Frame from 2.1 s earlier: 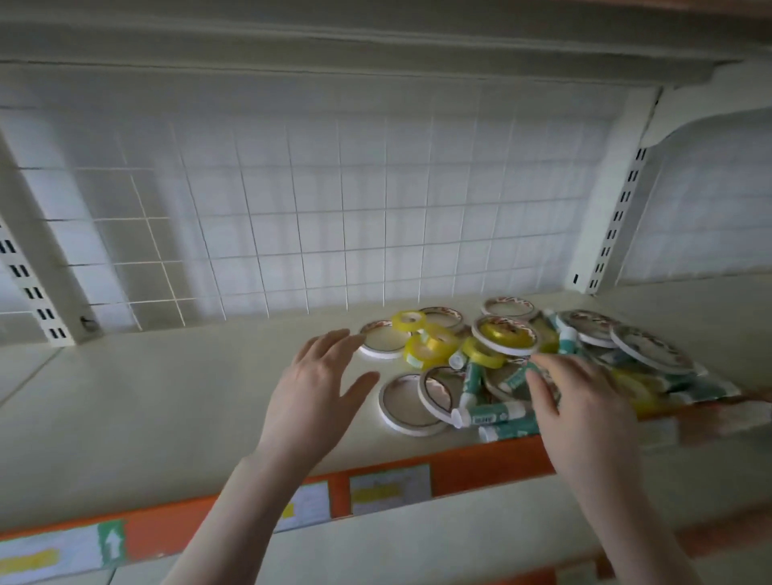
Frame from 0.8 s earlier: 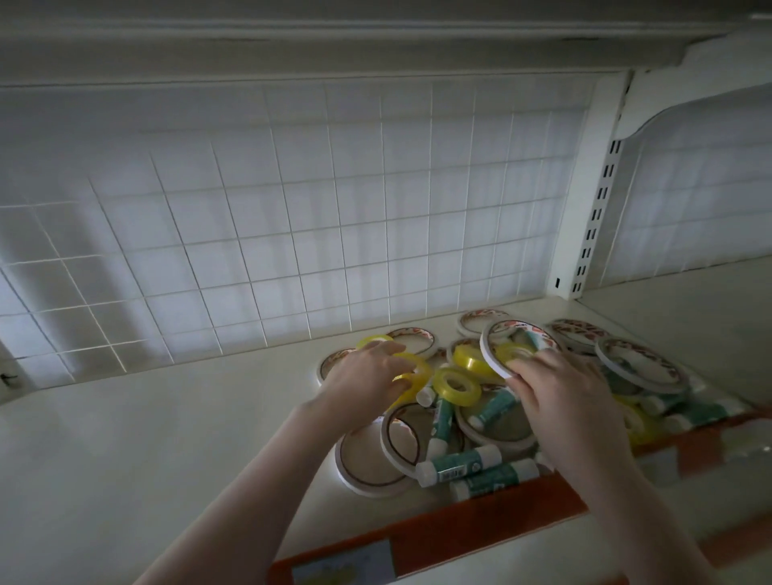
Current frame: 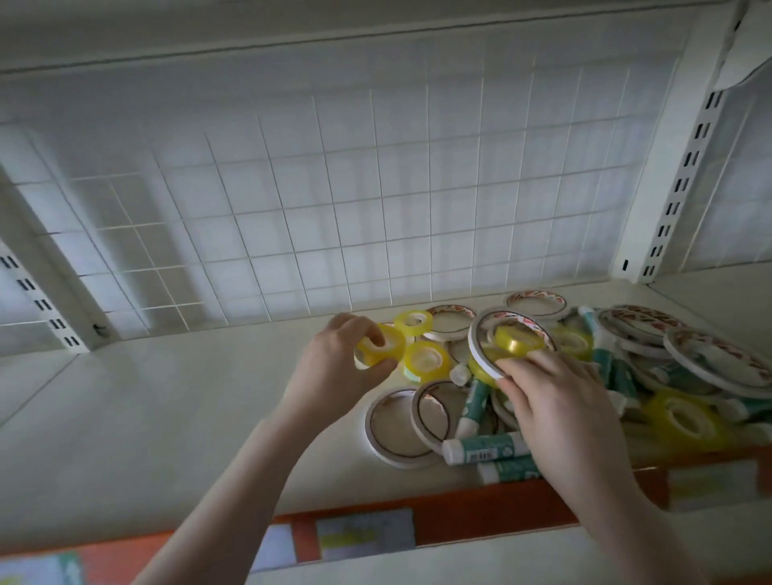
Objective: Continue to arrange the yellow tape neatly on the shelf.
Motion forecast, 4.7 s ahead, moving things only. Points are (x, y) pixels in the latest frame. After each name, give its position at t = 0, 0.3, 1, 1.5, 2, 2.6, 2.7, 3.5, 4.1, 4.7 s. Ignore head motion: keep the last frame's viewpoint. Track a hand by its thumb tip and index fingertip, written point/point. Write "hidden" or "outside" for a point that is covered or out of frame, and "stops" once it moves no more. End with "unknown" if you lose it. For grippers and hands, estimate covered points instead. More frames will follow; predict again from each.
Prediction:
white double-sided tape ring: (511, 346) (383, 347) outside outside outside outside outside outside outside outside
yellow tape roll: (380, 345) (247, 378) outside outside outside outside outside outside outside outside
left hand: (394, 363)/(381, 346) (273, 394)/(258, 360) outside outside outside outside outside outside outside outside
right hand: (506, 388)/(506, 373) (386, 375)/(382, 377) outside outside outside outside outside outside outside outside

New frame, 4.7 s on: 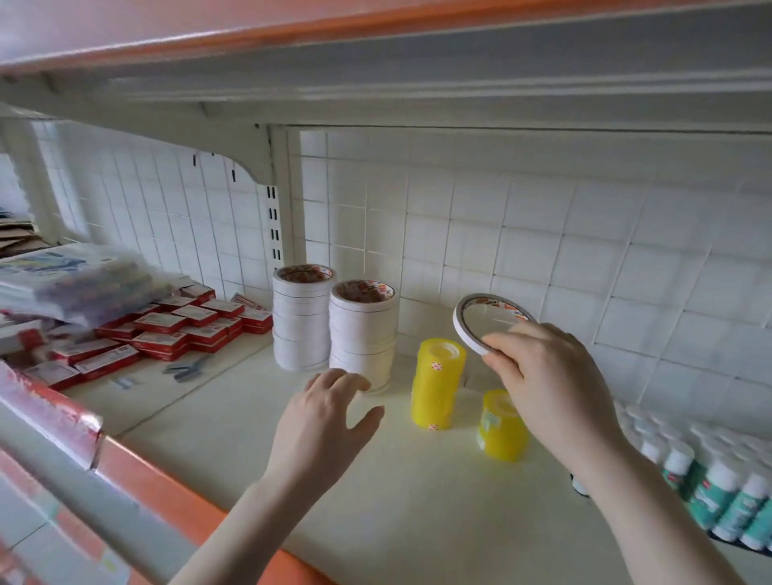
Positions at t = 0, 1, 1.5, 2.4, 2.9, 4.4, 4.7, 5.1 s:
white double-sided tape ring: (495, 326) (356, 285) stops
left hand: (385, 408)/(372, 395) (258, 387)/(256, 368) (257, 390)/(256, 368) (350, 445)/(349, 408) outside unknown
right hand: (492, 361)/(493, 365) (349, 291)/(357, 294) (350, 295)/(360, 298) (547, 484)/(562, 467) unknown

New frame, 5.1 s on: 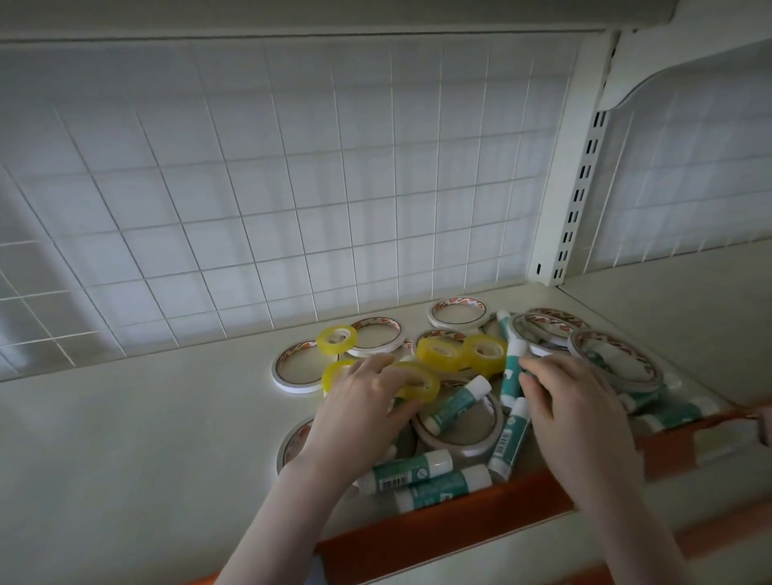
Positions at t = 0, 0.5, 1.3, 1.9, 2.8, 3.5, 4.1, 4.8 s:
yellow tape roll: (414, 382) (385, 379) (314, 385) (245, 429) outside outside outside outside
yellow tape roll: (440, 353) (440, 353) (434, 349) (388, 376) outside outside outside outside
left hand: (426, 392)/(429, 374) (399, 389)/(390, 378) (332, 403)/(320, 395) (276, 430)/(236, 391) outside outside outside outside
right hand: (526, 383)/(527, 362) (478, 364)/(479, 342) (413, 351)/(422, 322) (364, 391)/(366, 334) outside outside outside outside

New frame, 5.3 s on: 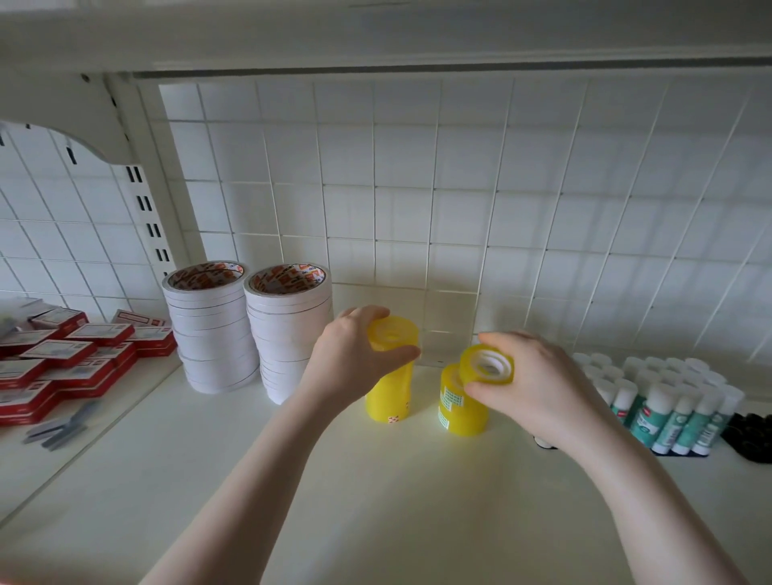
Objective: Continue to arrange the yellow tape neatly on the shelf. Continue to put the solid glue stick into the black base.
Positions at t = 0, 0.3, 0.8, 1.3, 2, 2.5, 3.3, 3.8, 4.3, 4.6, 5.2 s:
yellow tape roll: (486, 367) (467, 364) stops
left hand: (416, 348)/(390, 303) (418, 347)/(387, 297) (416, 356)/(383, 291) (411, 358)/(378, 296) (397, 383)/(366, 318) (498, 497)/(461, 421) outside outside outside outside outside
right hand: (464, 375)/(469, 324) (447, 379)/(451, 325) (444, 394)/(451, 332) (449, 396)/(452, 356) (481, 363)/(486, 322) (724, 541)/(752, 499) outside outside outside outside outside

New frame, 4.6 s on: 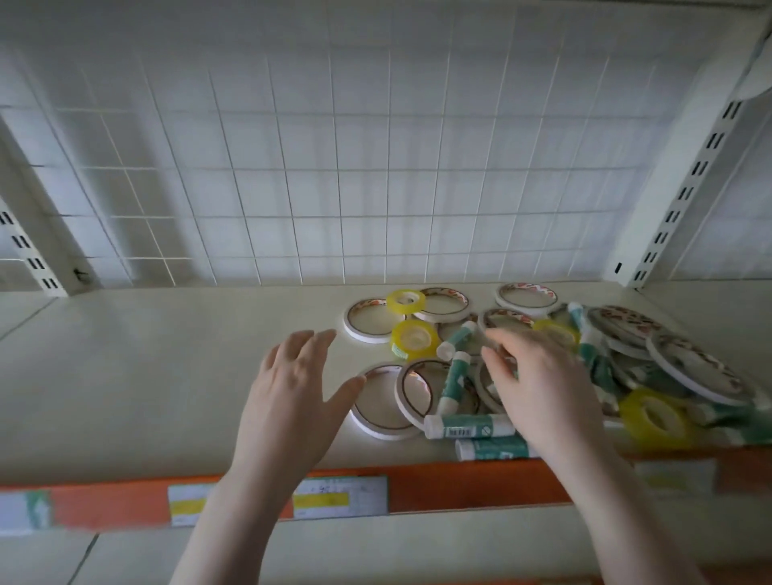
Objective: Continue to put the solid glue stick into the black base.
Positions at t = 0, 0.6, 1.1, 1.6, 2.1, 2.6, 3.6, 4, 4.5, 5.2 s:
green and white glue stick: (454, 382) (454, 382) (451, 395) (459, 360) (521, 338) (594, 348) (606, 355) (515, 329) (125, 361) outside
green and white glue stick: (469, 426) (469, 426) (469, 426) (469, 426) (469, 426) (473, 426) (457, 391) (361, 391) outside outside
left hand: (360, 375)/(333, 327) (326, 388)/(296, 341) (337, 389)/(308, 339) (341, 384)/(313, 337) (392, 378)/(380, 345) (503, 416)/(503, 382) (476, 400)/(493, 383) (374, 386)/(379, 362) outside outside
right hand: (485, 351)/(488, 328) (456, 364)/(430, 361) (461, 383)/(420, 388) (460, 371)/(449, 358) (515, 339)/(517, 311) (593, 350)/(600, 323) (603, 348)/(605, 313) (512, 317)/(523, 296) (128, 350)/(124, 332) outside

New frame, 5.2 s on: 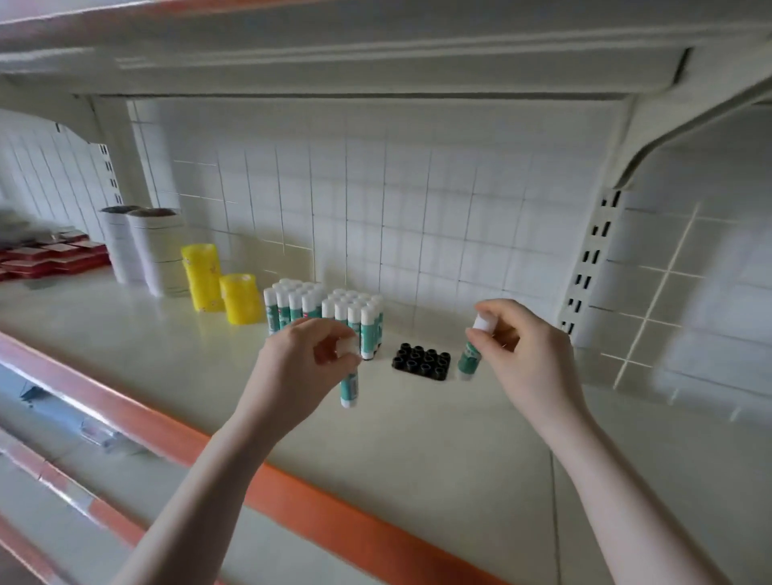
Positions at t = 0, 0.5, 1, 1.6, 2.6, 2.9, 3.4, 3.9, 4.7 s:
green and white glue stick: (475, 345) (407, 317) (401, 322) stops
green and white glue stick: (347, 373) (323, 339) (326, 335) (348, 323) (423, 326) (420, 327) (420, 329) (419, 326) (419, 317)
left hand: (352, 361)/(355, 342) (329, 334)/(331, 311) (333, 329)/(337, 308) (353, 313)/(360, 300) (433, 309)/(435, 301) (427, 308)/(430, 306) (425, 313)/(429, 313) (425, 311)/(429, 306) (439, 359)/(438, 330)
right hand: (470, 331)/(474, 320) (410, 308)/(411, 299) (404, 316)/(404, 306) (424, 310)/(429, 296) (494, 365)/(496, 353) (491, 369)/(493, 357) (491, 370)/(493, 358) (491, 372)/(494, 358) (598, 435)/(612, 417)

